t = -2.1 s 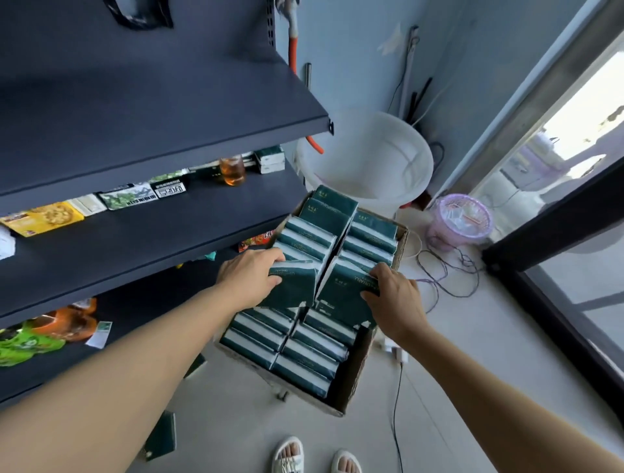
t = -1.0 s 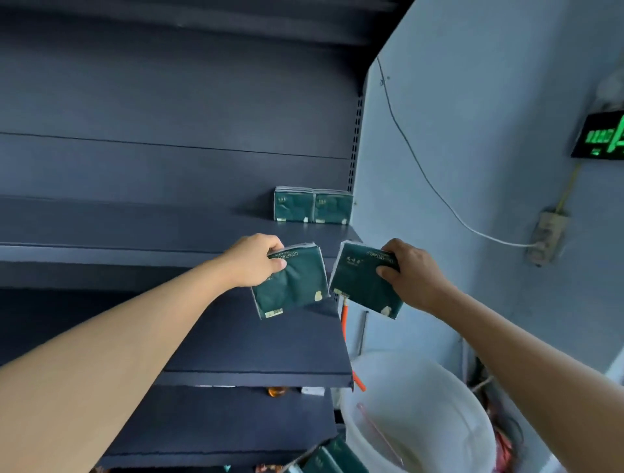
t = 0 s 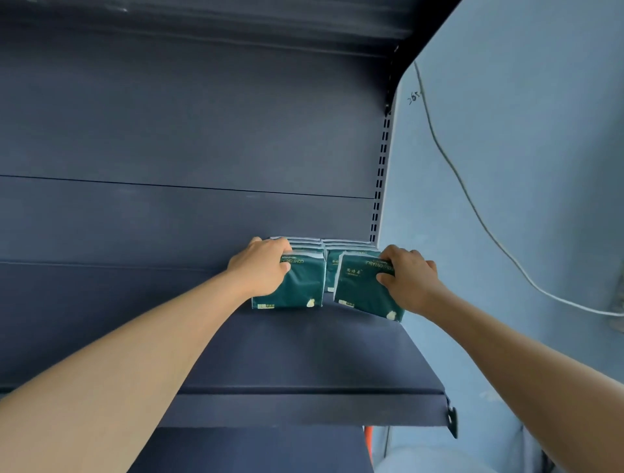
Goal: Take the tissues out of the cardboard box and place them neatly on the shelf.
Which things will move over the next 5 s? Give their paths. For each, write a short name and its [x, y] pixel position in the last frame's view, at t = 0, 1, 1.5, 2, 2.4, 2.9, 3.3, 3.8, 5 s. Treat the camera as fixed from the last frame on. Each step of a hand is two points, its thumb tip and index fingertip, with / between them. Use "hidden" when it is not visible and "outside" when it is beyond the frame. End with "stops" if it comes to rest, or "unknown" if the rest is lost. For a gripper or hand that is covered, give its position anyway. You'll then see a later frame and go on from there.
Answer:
green tissue pack: [290, 281] [299, 275] [300, 277] [299, 269] stops
green tissue pack: [369, 286] [349, 276] [350, 278] stops
left hand: [289, 256]/[291, 249] [285, 274]/[282, 245] [289, 276]/[278, 238] [314, 287]/[305, 243] [350, 455]/[336, 373] outside outside outside outside
right hand: [383, 267]/[381, 259] [359, 280]/[364, 249] [353, 281]/[360, 244] [363, 293]/[374, 244] outside/[438, 405] outside unknown

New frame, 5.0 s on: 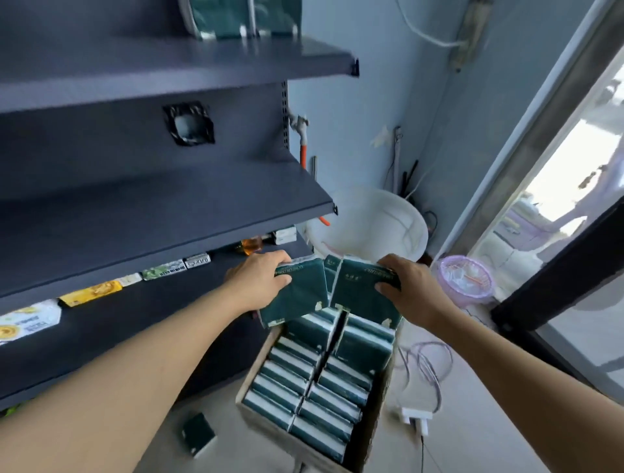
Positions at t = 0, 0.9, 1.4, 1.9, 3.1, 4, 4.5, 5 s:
green tissue pack: [295, 291] [305, 83] [270, 20] [232, 20] [231, 28] [223, 19] stops
green tissue pack: [367, 291] [395, 69] [358, 0] [301, 8] [280, 21] stops
left hand: [291, 272]/[293, 265] [299, 55]/[296, 49] outside outside [222, 29]/outside [313, 62]/[293, 39] [338, 215]/[330, 209] [313, 315]/[312, 311]
right hand: [378, 280]/[377, 265] [407, 46]/[398, 36] outside outside [285, 23]/outside [368, 57]/[366, 27] [393, 215]/[385, 202] [371, 326]/[372, 313]

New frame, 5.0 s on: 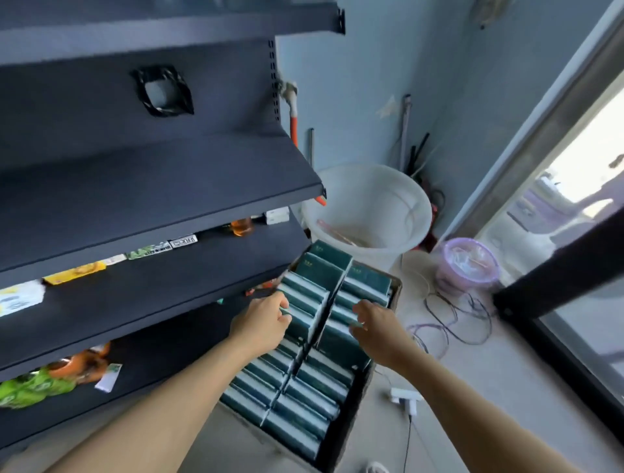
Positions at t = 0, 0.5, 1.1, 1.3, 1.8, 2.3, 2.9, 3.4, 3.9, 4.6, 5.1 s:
green tissue pack: [295, 325] [296, 322] [291, 316] [282, 289] [253, 169] [258, 52] outside outside outside outside outside
green tissue pack: [340, 344] [341, 341] [342, 330] [350, 300] [358, 172] [377, 42] outside outside outside outside outside
left hand: [286, 310]/[286, 305] [279, 320]/[291, 300] [282, 307]/[284, 297] [272, 274]/[275, 266] [232, 137]/[239, 137] outside/[238, 5] outside outside outside outside outside
right hand: [350, 324]/[354, 308] [348, 336]/[356, 318] [351, 326]/[356, 312] [356, 291]/[359, 271] [375, 144]/[367, 132] outside outside outside outside outside outside

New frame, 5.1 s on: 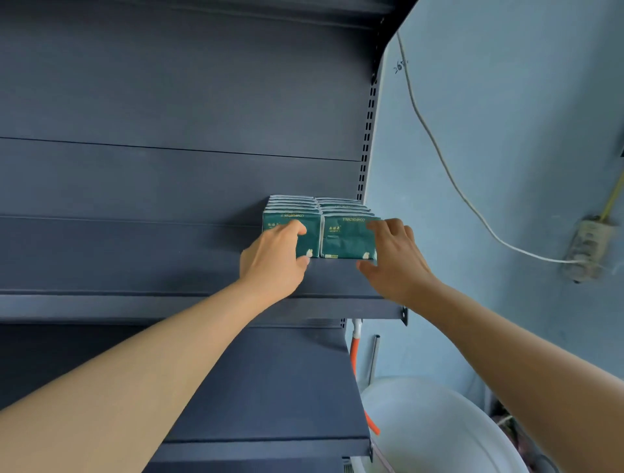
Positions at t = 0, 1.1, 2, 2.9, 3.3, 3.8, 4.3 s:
green tissue pack: outside outside outside outside [267, 435] [303, 326] [295, 251]
green tissue pack: outside outside outside outside [398, 466] [433, 309] [376, 248]
left hand: [304, 249]/[303, 224] outside outside outside [277, 397]/[272, 387] [301, 294]/[290, 291] [291, 231]/[284, 228]
right hand: [359, 257]/[368, 221] outside outside outside [421, 421]/[423, 385] [437, 281]/[431, 263] [382, 232]/[379, 219]

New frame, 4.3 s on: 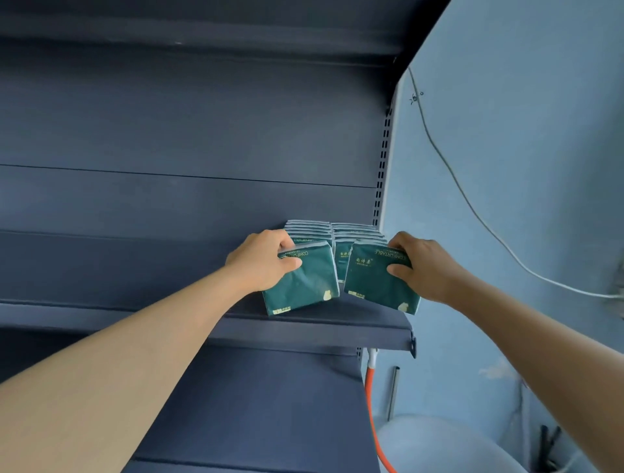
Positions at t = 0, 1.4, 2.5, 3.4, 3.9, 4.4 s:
green tissue pack: [301, 278] [307, 266] [308, 255] stops
green tissue pack: [382, 277] [360, 269] [354, 267] stops
left hand: [298, 257]/[293, 254] [295, 262]/[282, 231] outside outside outside outside
right hand: [390, 261]/[389, 247] [373, 265]/[383, 232] outside outside outside outside

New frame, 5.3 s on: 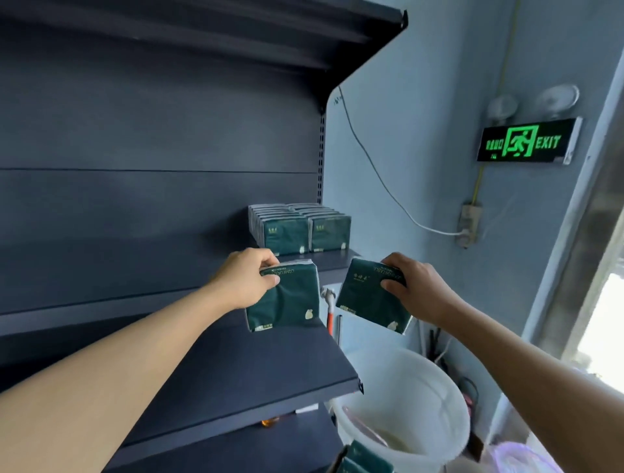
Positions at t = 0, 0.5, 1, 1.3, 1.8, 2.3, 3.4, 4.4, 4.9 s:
green tissue pack: [284, 295] [283, 248] [282, 250] [281, 251] [279, 251] [284, 248] [284, 248] hidden hidden
green tissue pack: [375, 295] [340, 238] [325, 247] [324, 247] [323, 247] [329, 244] [329, 244] hidden hidden
green tissue pack: outside outside outside outside outside outside outside outside [337, 464]
left hand: [278, 276]/[280, 271] [284, 227]/[283, 221] [281, 243]/[274, 213] [281, 247]/[271, 217] [284, 244]/[269, 213] [302, 248]/[292, 224] outside outside [338, 442]/[335, 439]
right hand: [385, 278]/[380, 268] [349, 217]/[343, 211] [335, 234]/[332, 209] [336, 239]/[338, 214] [337, 237]/[343, 208] [352, 247]/[355, 218] outside outside outside/[408, 460]

